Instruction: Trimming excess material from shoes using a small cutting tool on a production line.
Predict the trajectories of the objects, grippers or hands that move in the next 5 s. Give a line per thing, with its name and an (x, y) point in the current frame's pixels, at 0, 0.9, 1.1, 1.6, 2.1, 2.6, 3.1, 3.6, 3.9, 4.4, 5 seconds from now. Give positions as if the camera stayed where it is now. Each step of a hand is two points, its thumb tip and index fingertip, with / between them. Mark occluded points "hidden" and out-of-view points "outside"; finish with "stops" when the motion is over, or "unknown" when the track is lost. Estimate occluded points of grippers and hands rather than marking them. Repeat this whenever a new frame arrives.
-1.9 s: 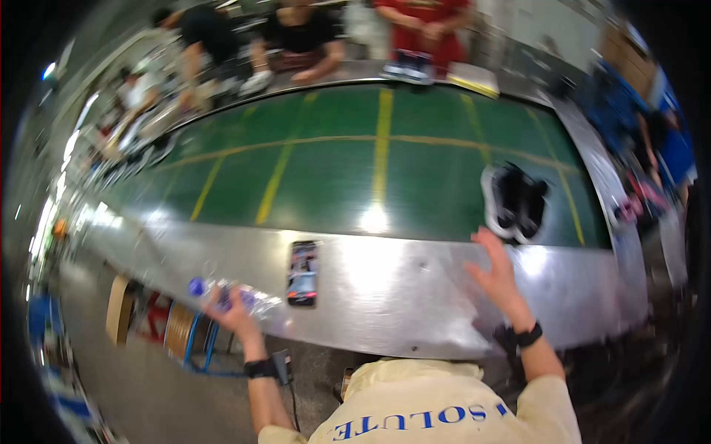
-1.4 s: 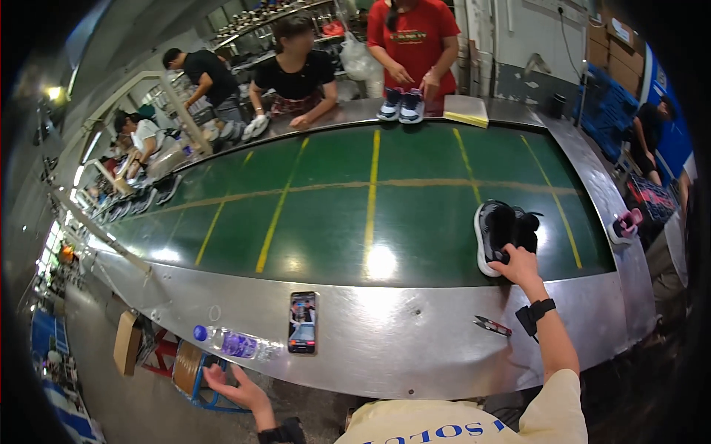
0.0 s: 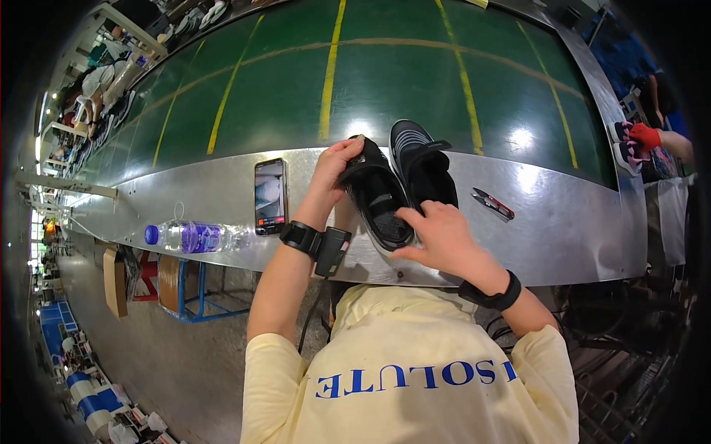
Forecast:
black sneaker with white sole: (375, 194) (383, 249) (382, 257) (377, 256) (365, 260) (374, 267) (373, 276) (373, 194) (374, 212) stops
black sneaker with white sole: (423, 169) (423, 169) (423, 169) (423, 169) (423, 169) (423, 169) (423, 169) (423, 169) (430, 204) (469, 184) (471, 215)
small black and red thread snips: (493, 204) (470, 201) (412, 226) (400, 222) (450, 200) (404, 212) (443, 196) (477, 183) (452, 184) (465, 192) (482, 192)
left hand: (358, 138)/(363, 142) (343, 164)/(365, 171) (335, 167)/(354, 174) (331, 170)/(352, 179) (349, 174)/(357, 175) (393, 193)/(382, 196) (396, 200)/(386, 201) (375, 144)/(365, 130) (438, 179)/(428, 152) (420, 129)/(421, 135) (428, 144)/(429, 151)
right hand: (400, 251)/(412, 224) (471, 209)/(470, 197) (408, 237)/(422, 212) (395, 237)/(407, 213) (443, 207)/(441, 201) (393, 237)/(402, 220) (393, 251)/(398, 241) (480, 176)/(464, 177) (430, 197)/(449, 174) (440, 203)/(459, 179) (465, 188)/(470, 176)

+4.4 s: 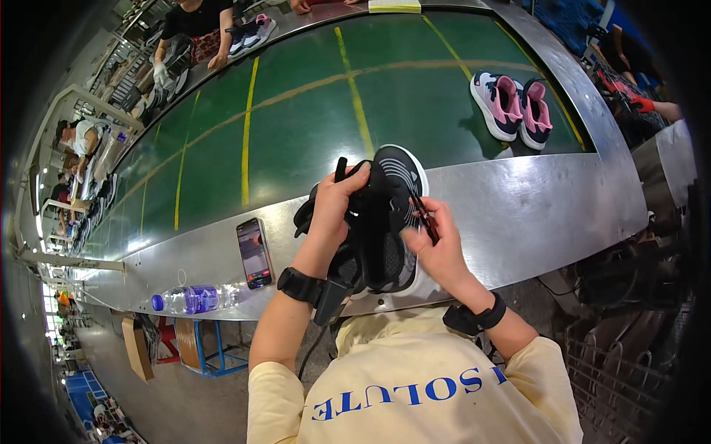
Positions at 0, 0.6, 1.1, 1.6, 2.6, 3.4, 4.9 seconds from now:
black sneaker with white sole: (342, 258) (342, 258) (342, 258) (342, 258) (318, 258) (375, 30) (290, 20)
black sneaker with white sole: (394, 222) (408, 245) (408, 237) (411, 239) (378, 232) (366, 43) (267, 31)
pink, navy and white sneaker: (497, 105) (497, 105) (497, 105) (497, 105) (497, 105) (497, 105) (344, 249)
small black and red thread snips: (423, 216) (438, 213) (421, 231) (440, 230) (473, 228) stops
left hand: (367, 168)/(371, 172) (376, 181)/(381, 186) (401, 188)/(386, 195) (410, 186)/(395, 194) (318, 247)/(303, 232) (347, 277)/(340, 269) (381, 217)/(371, 193)
right hand: (403, 233)/(418, 204) (421, 213)/(426, 200) (420, 238)/(423, 223) (408, 225)/(406, 215) (375, 304)/(371, 269) outside (396, 278)/(399, 255)

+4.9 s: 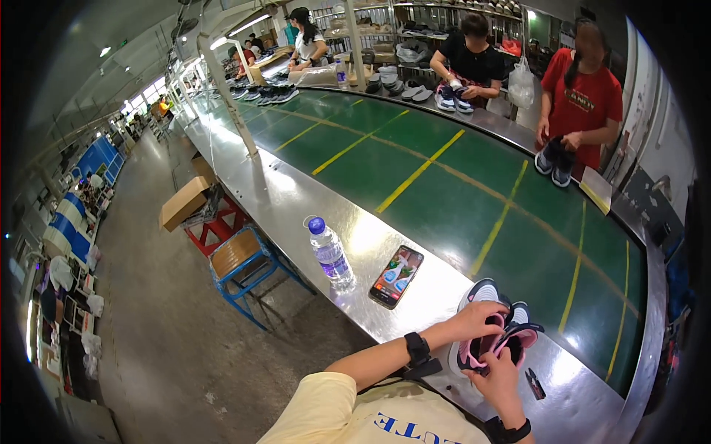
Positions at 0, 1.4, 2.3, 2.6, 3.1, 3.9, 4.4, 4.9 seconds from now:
pink, navy and white sneaker: (475, 330) (479, 343) (506, 355) (503, 359) (500, 359) (489, 354) (460, 338) (455, 340)
small black and red thread snips: (534, 383) (534, 383) (554, 366) (515, 360) (510, 350) (506, 339) (490, 344) (450, 356)
left hand: (500, 331)/(507, 311) (504, 294)/(501, 289) (501, 307)/(500, 311) (499, 304)/(503, 314) (502, 306)/(506, 316) (499, 302)/(497, 307) (475, 310)/(472, 306) (468, 313)/(465, 308)
right hand: (467, 376)/(483, 363) (496, 346)/(513, 326) (550, 367)/(550, 361) (507, 369)/(531, 339) (506, 361)/(524, 336) (505, 348)/(519, 332) (482, 350)/(492, 335) (449, 362)/(454, 349)

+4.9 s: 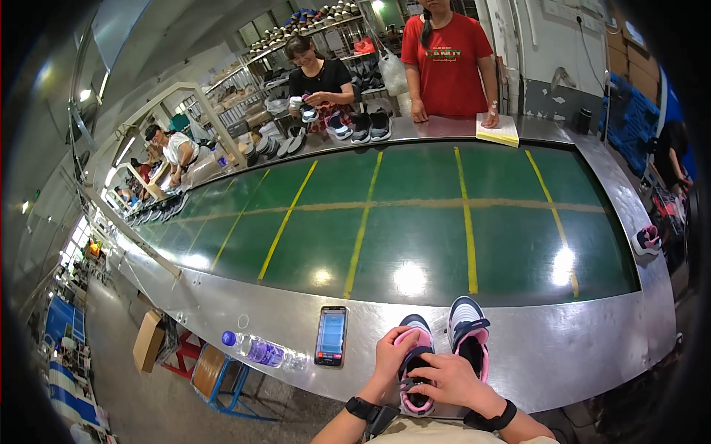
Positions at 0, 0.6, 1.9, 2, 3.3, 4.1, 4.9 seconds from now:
pink, navy and white sneaker: (416, 364) (421, 362) (431, 401) (431, 401) (409, 341) stops
pink, navy and white sneaker: (469, 336) (469, 336) (469, 336) (469, 336) (466, 352) (461, 366) (465, 367)
small black and red thread snips: (416, 383) (425, 359) (425, 374) (426, 373) (494, 347) (492, 357) (484, 351)
left hand: (415, 334)/(413, 329) (413, 333)/(413, 328) (444, 343)/(432, 346) (444, 342)/(432, 345) (482, 329)/(473, 316) (468, 336)/(477, 332) (456, 338)/(454, 332)
right hand: (415, 391)/(414, 376) (422, 367)/(424, 352) (444, 384)/(438, 365) (446, 383)/(440, 364) (476, 357)/(490, 341) (480, 363)/(485, 351) (474, 356)/(475, 348)

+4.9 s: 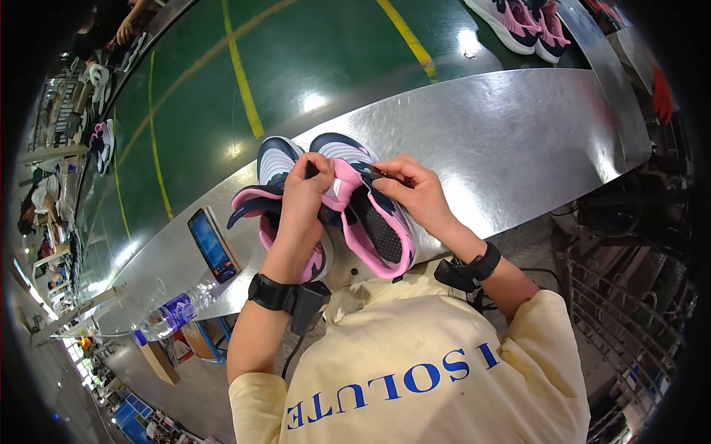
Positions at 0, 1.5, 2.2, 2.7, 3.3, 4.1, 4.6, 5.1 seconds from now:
pink, navy and white sneaker: (280, 205) (280, 205) (280, 205) (286, 222) outside outside stops
pink, navy and white sneaker: (364, 209) (366, 202) (328, 204) (319, 201) (257, 9) outside stops
small black and red thread snips: (383, 175) (381, 110) (417, 109) (427, 134) (427, 134) (427, 134) (432, 136) (449, 145)
left hand: (334, 172)/(326, 167) (350, 211)/(342, 184) (294, 247)/(281, 235) (281, 238)/(279, 232) (301, 249)/(300, 242) (286, 236)/(283, 228) (288, 233)/(286, 229) (292, 231)/(290, 226)
right hand: (374, 186)/(371, 172) (366, 119)/(363, 126) (417, 118)/(423, 104) (332, 246)/(303, 250) outside (308, 177)/(291, 153) (445, 162)/(451, 139) (463, 154)/(470, 149)

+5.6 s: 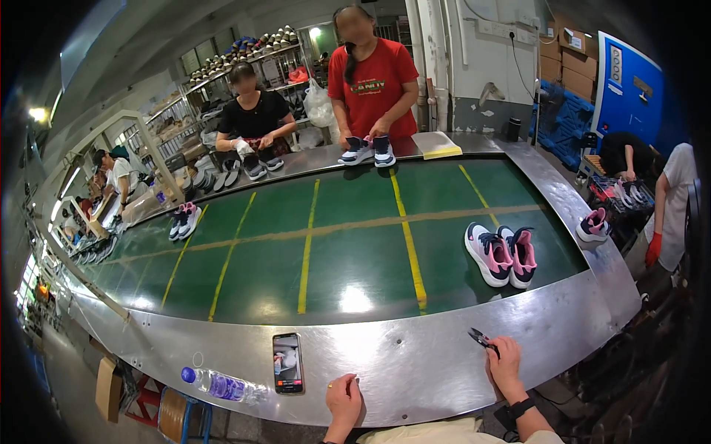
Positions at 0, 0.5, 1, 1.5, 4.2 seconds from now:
small black and red thread snips: (483, 341) (476, 328) (469, 315) (462, 303) (470, 301)
right hand: (491, 350)/(492, 344) (660, 163)/(653, 127) (491, 269)/(489, 268) (451, 300)/(458, 303) (460, 298)/(468, 302)

